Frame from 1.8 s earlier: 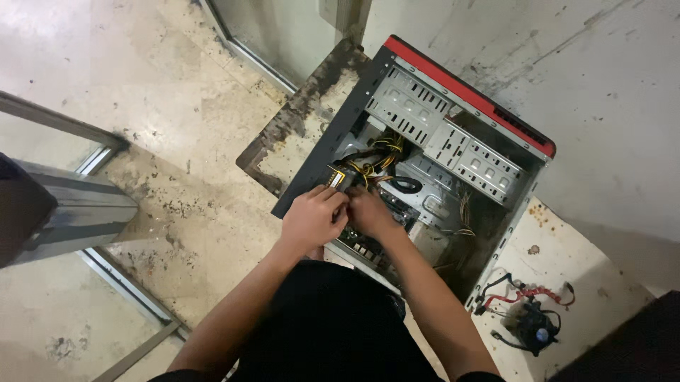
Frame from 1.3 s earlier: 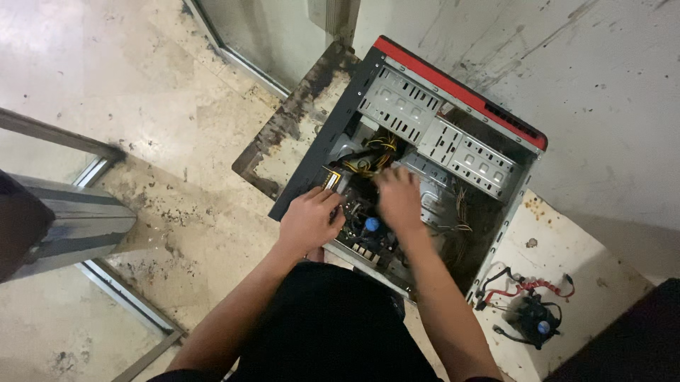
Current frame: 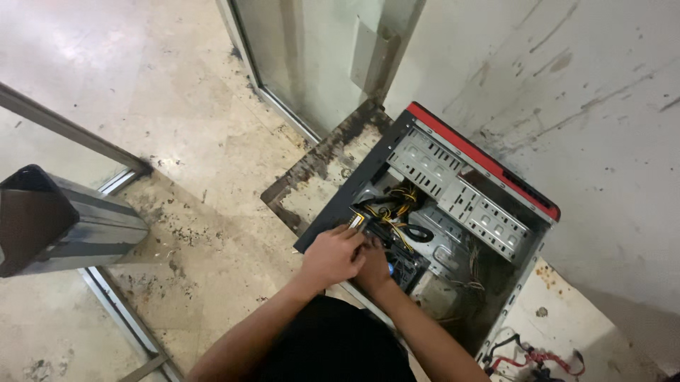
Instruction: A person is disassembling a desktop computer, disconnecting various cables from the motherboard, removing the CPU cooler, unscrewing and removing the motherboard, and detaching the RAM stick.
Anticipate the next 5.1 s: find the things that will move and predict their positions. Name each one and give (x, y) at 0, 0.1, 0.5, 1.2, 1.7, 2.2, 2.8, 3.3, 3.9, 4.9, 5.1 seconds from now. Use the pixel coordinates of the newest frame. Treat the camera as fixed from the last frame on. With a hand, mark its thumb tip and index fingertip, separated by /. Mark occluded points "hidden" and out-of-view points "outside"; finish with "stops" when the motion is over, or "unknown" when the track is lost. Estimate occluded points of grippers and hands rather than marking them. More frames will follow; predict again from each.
black CPU cooler fan with blue label: (389, 268) (389, 268) (389, 268) hidden hidden (376, 263) (383, 266) (393, 265) (591, 324) (537, 309) (531, 312)
right hand: (348, 261)/(350, 251) (345, 262)/(349, 251) (348, 254)/(352, 248) (350, 257)/(354, 252) (346, 256)/(353, 245) (372, 257)/(374, 256) (390, 291)/(383, 252) (391, 295)/(390, 246) (558, 328)/(613, 319) (517, 313)/(553, 307) (544, 306)/(580, 309)

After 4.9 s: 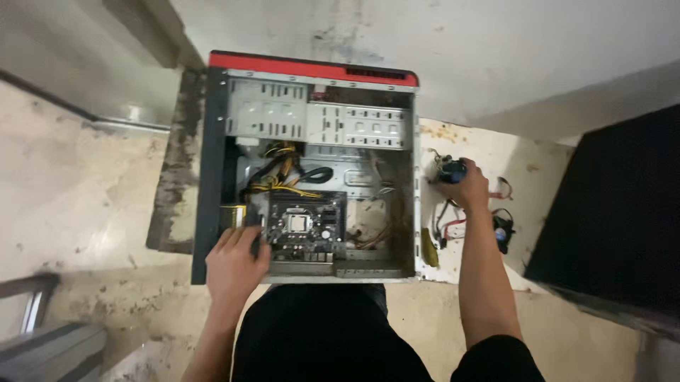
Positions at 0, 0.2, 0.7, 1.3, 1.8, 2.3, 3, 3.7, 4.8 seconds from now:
left hand: (261, 240)/(261, 233) (260, 236)/(261, 230) (260, 238)/(260, 230) (257, 237)/(258, 230) (268, 242)/(268, 228) (295, 231)/(285, 205) (299, 229)/(287, 203) (296, 226)/(290, 215) (302, 237)/(290, 203)
right hand: (438, 186)/(462, 160) (452, 167)/(479, 150) (304, 204)/(312, 190) (301, 182)/(314, 183) (289, 194)/(290, 187) (295, 194)/(294, 191) (296, 191)/(297, 191) (298, 193)/(304, 194) (274, 189)/(279, 194)

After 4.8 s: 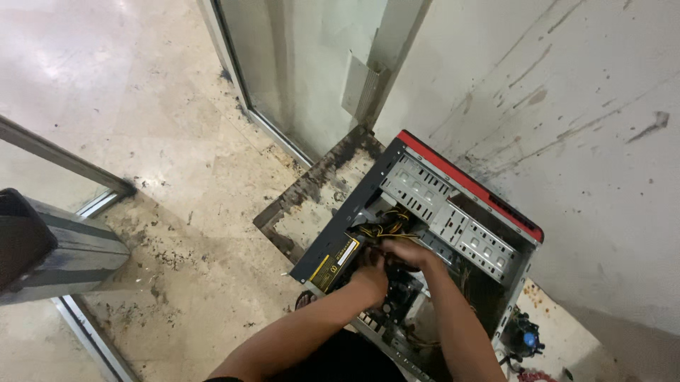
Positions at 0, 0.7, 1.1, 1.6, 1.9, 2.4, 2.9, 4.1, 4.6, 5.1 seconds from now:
left hand: (377, 294)/(381, 260) (374, 294)/(379, 281) (384, 293)/(382, 276) (382, 275)/(384, 272) (382, 276)/(383, 269) (392, 256)/(389, 256) (384, 255)/(378, 257) (383, 255)/(383, 261) (388, 254)/(386, 255) (383, 248)/(380, 251)
right hand: (381, 242)/(377, 247) (372, 244)/(381, 253) (374, 243)/(380, 247) (382, 247)/(381, 258) (379, 244)/(385, 254) (402, 263)/(397, 248) (398, 282)/(394, 272) (390, 261)/(386, 262) (394, 266)/(389, 257) (400, 259)/(391, 260)

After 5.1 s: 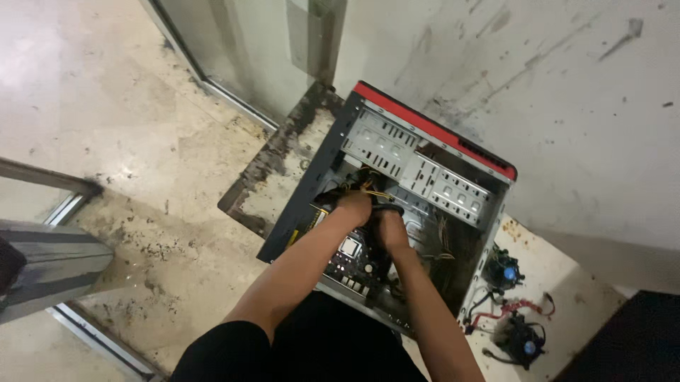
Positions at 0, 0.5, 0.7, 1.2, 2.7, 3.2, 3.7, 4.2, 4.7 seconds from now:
yellow and black power cable bundle: (359, 191) (358, 190) (362, 192) (357, 190) (349, 188) (357, 185) (348, 184) (350, 183) (345, 187)
left hand: (362, 207)/(360, 210) (365, 204)/(356, 208) (361, 207)/(355, 210) (358, 211)/(344, 207) (332, 219)/(324, 216) (351, 249)/(345, 225) (345, 241)/(344, 214) (340, 242)/(341, 213) (339, 243)/(341, 212)
right hand: (378, 216)/(370, 218) (383, 220)/(375, 218) (381, 220)/(376, 220) (374, 217)/(370, 221) (369, 215)/(372, 222) (361, 213)/(362, 213) (357, 202)/(358, 210) (358, 208)/(357, 209) (339, 202)/(349, 211)

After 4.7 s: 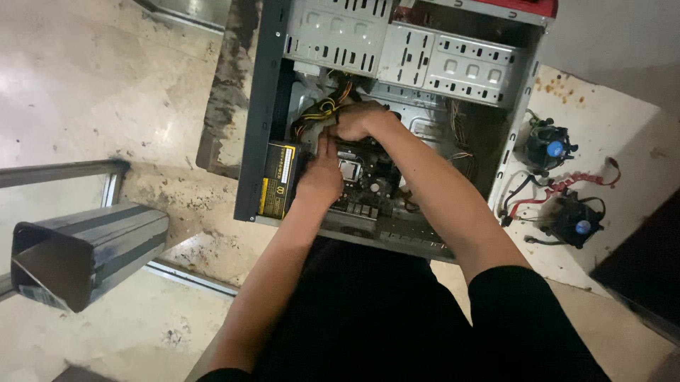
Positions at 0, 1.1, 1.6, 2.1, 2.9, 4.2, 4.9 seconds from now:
yellow-handled screwdriver: (493, 222) (493, 222) (493, 222) (493, 222) (493, 222) (588, 216) (452, 159)
left hand: (337, 175)/(329, 140) (331, 181)/(327, 138) (341, 187)/(339, 188) (340, 186)/(337, 188) (330, 168)/(337, 157) (298, 151)/(286, 167) (299, 144)/(294, 161)
right hand: (321, 130)/(340, 135) (325, 137)/(347, 132) (340, 135)/(350, 142) (343, 136)/(351, 143) (487, 127)/(483, 114) (595, 237)/(616, 228) (452, 160)/(471, 149)

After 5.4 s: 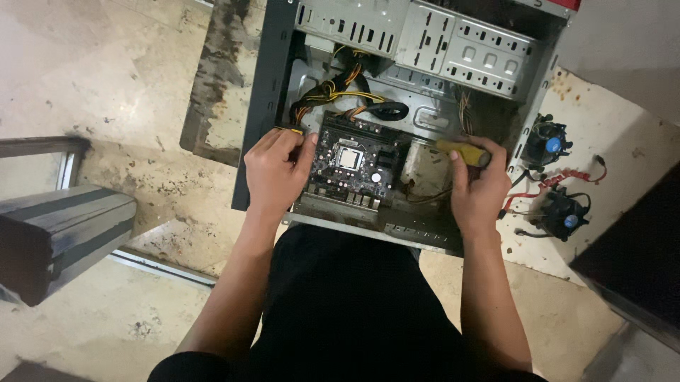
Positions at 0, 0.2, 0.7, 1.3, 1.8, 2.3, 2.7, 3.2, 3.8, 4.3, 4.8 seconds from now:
yellow-handled screwdriver: (459, 152) (447, 149) (446, 135) (434, 130) (445, 143) (449, 147) hidden hidden hidden hidden hidden
left hand: (314, 137)/(304, 150) (314, 135)/(304, 148) (314, 135)/(305, 152) (314, 137)/(304, 152) (315, 139)/(304, 151) (334, 144)/(326, 140) (420, 146)/(435, 141) (397, 126)/(405, 120) (405, 124)/(410, 121) (393, 138)/(413, 125) (403, 132)/(414, 114)
right hand: (457, 151)/(478, 140) (443, 151)/(460, 135) (450, 148)/(444, 128) (428, 128)/(429, 100) (437, 128)/(460, 108) (456, 134)/(448, 117) (431, 140)/(457, 123) (399, 147)/(416, 121) (428, 149)/(424, 127) (433, 139)/(429, 120) (445, 149)/(453, 146)

